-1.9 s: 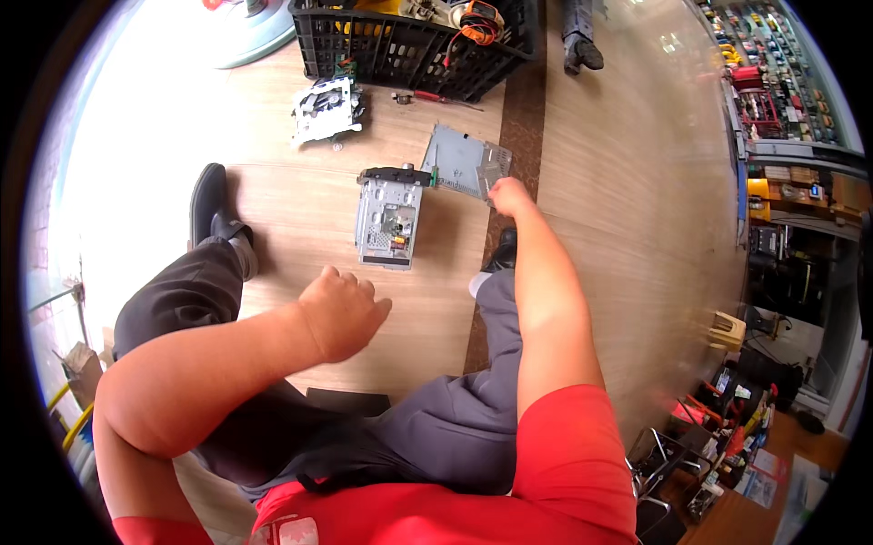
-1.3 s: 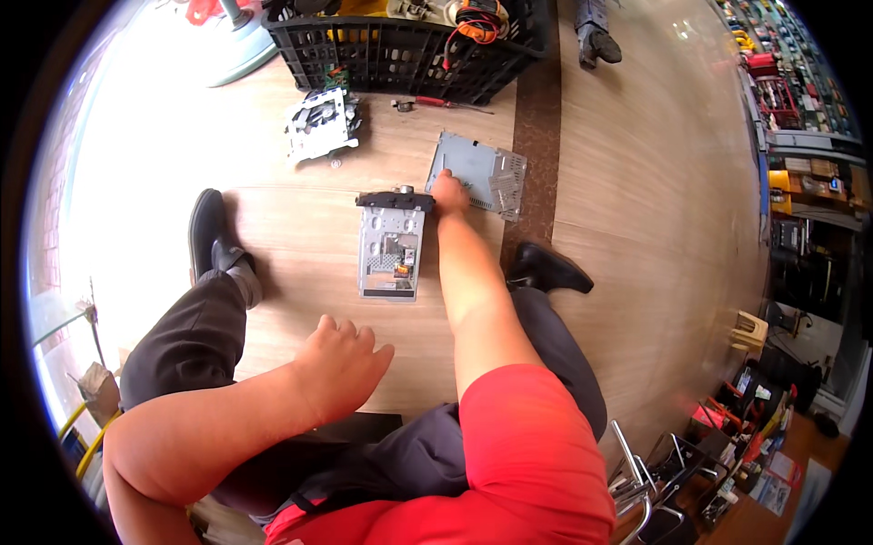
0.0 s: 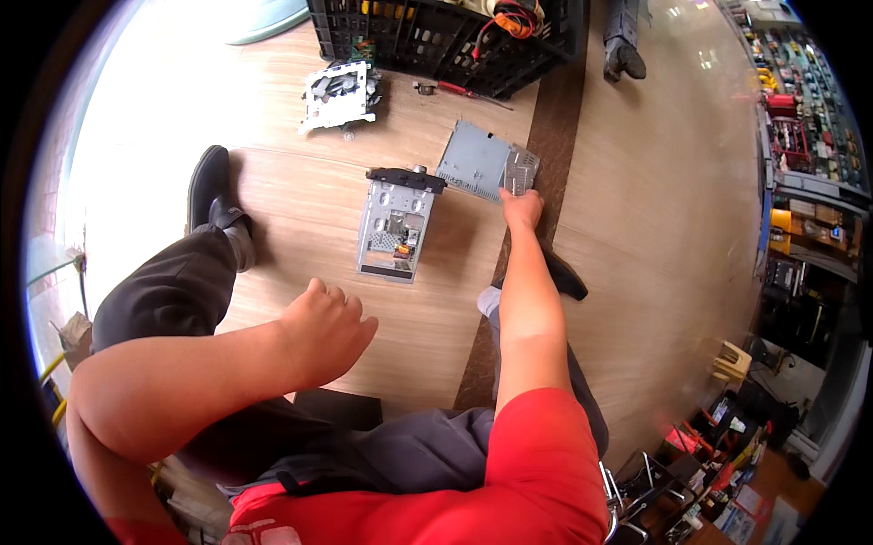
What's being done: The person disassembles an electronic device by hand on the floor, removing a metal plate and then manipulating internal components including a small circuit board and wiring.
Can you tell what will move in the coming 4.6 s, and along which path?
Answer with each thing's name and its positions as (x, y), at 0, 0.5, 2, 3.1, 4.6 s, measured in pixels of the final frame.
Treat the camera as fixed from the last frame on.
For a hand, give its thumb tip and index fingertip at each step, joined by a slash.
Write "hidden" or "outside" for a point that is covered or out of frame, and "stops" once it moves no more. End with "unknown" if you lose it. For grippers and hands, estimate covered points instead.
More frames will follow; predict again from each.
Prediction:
small perforated metal plate: (518, 173) (409, 272) (387, 251) (381, 253) (395, 242)
left hand: (341, 357)/(356, 322) (344, 359)/(353, 342) (345, 351)/(348, 319) (344, 352)/(346, 318) (338, 348)/(338, 316)
right hand: (500, 190)/(526, 192) (457, 277)/(452, 238) (428, 224)/(401, 214) (407, 265)/(406, 215) (403, 241)/(424, 229)

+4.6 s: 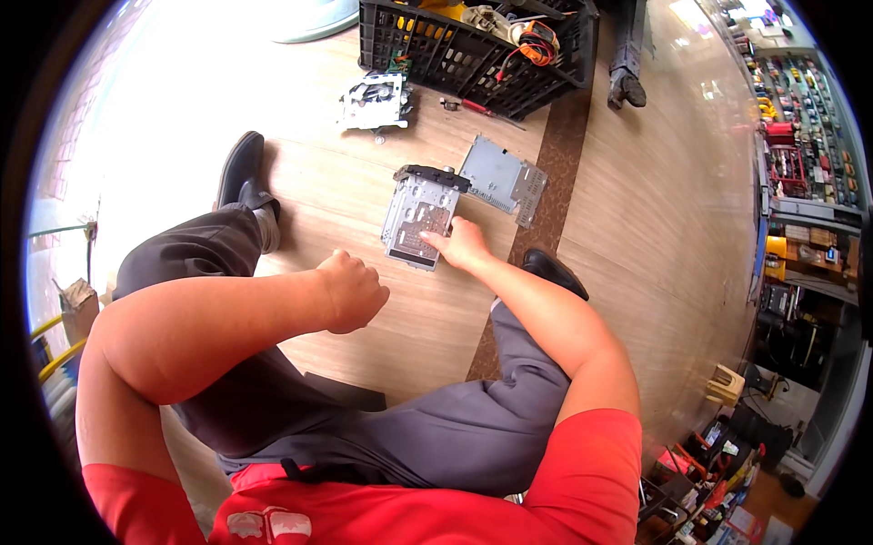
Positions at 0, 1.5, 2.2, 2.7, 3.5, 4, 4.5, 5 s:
small perforated metal plate: (424, 229) (411, 240) stops
small green-handled screwdriver: (517, 206) hidden hidden (496, 205) (515, 190) (488, 164) (467, 175) (441, 178)
left hand: (361, 323)/(363, 294) (362, 328)/(367, 301) (369, 327)/(374, 299) (363, 335)/(374, 312) (362, 319)/(374, 292) (464, 146)/(464, 178) (442, 149)/(443, 176) (435, 156)/(439, 180)
right hand: (424, 236)/(442, 229) (448, 185)/(457, 178) (505, 204)/(518, 199) (491, 202)/(494, 204) (510, 187)/(512, 190) (478, 165)/(484, 157) (446, 176)/(455, 165) (445, 177)/(446, 162)

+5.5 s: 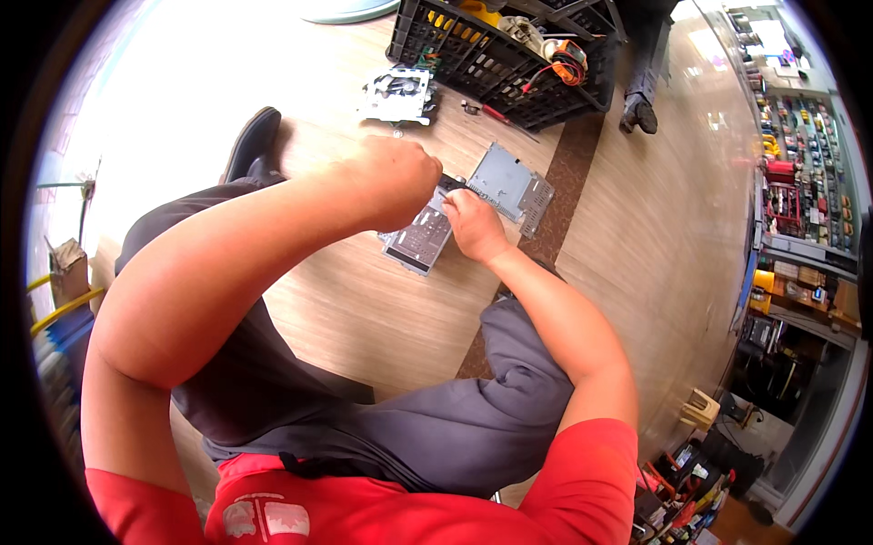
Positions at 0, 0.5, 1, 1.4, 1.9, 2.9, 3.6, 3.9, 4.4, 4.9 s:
car stereo chassis with black faceplate: (423, 229) (423, 229) (423, 229) (423, 229) (423, 229) (423, 229) (423, 229) (423, 229) (431, 216) (440, 215)
small green-handled screwdriver: (447, 199) (442, 198) (438, 197) (436, 200) (434, 204) hidden (512, 201) (513, 202) (518, 216) (473, 246)
left hand: (417, 197)/(409, 181) (418, 225)/(415, 200) (412, 234)/(412, 210) (413, 240)/(414, 216) (408, 241)/(412, 216) (408, 236)/(407, 210) (395, 240)/(409, 209) (385, 239)/(393, 210) (406, 217)/(399, 205) (428, 234)/(434, 221)
right hand: (446, 204)/(449, 201) (438, 217)/(444, 213) (439, 213)/(440, 209) (439, 209)/(438, 206) (434, 212)/(446, 205) (505, 183)/(510, 182) (508, 204)/(512, 205) (509, 205)/(511, 204) (503, 216)/(508, 216) (456, 242)/(464, 242)

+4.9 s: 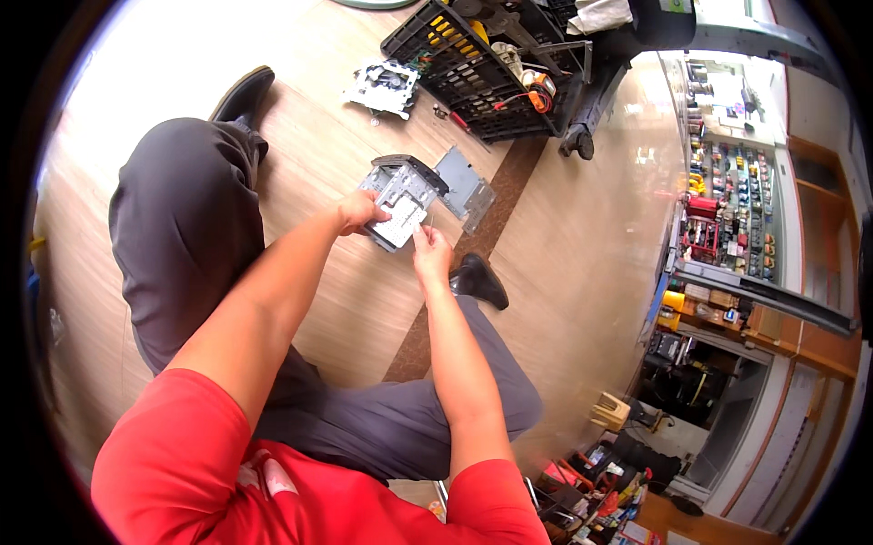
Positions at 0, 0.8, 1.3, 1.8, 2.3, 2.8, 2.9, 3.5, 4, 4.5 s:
car stereo chassis with black faceplate: (400, 202) (392, 207) (389, 213) (387, 207) (413, 223) (385, 205) (384, 204) (415, 195) stops
small perforated metal plate: (402, 221) (424, 251) (427, 239) hidden hidden hidden hidden (429, 232) stops
small green-handled screwdriver: (424, 233) (429, 270) (428, 268) hidden hidden hidden hidden (449, 235) (408, 237) (399, 241)
left hand: (386, 218)/(391, 207) (346, 175)/(353, 192) (340, 210)/(336, 217) (382, 209)/(386, 218) (353, 204)/(350, 201) (341, 211)/(342, 208) (337, 213)/(337, 210) (440, 236)/(464, 208) (383, 191)/(386, 168) (369, 216)/(367, 195)
right hand: (411, 228)/(416, 229) (429, 256)/(429, 258) (433, 251)/(432, 252) (406, 189)/(423, 194) (435, 243)/(443, 245) (411, 227)/(415, 223) (410, 226)/(415, 223) (447, 243)/(445, 228) (412, 241)/(410, 238) (408, 250)/(406, 247)

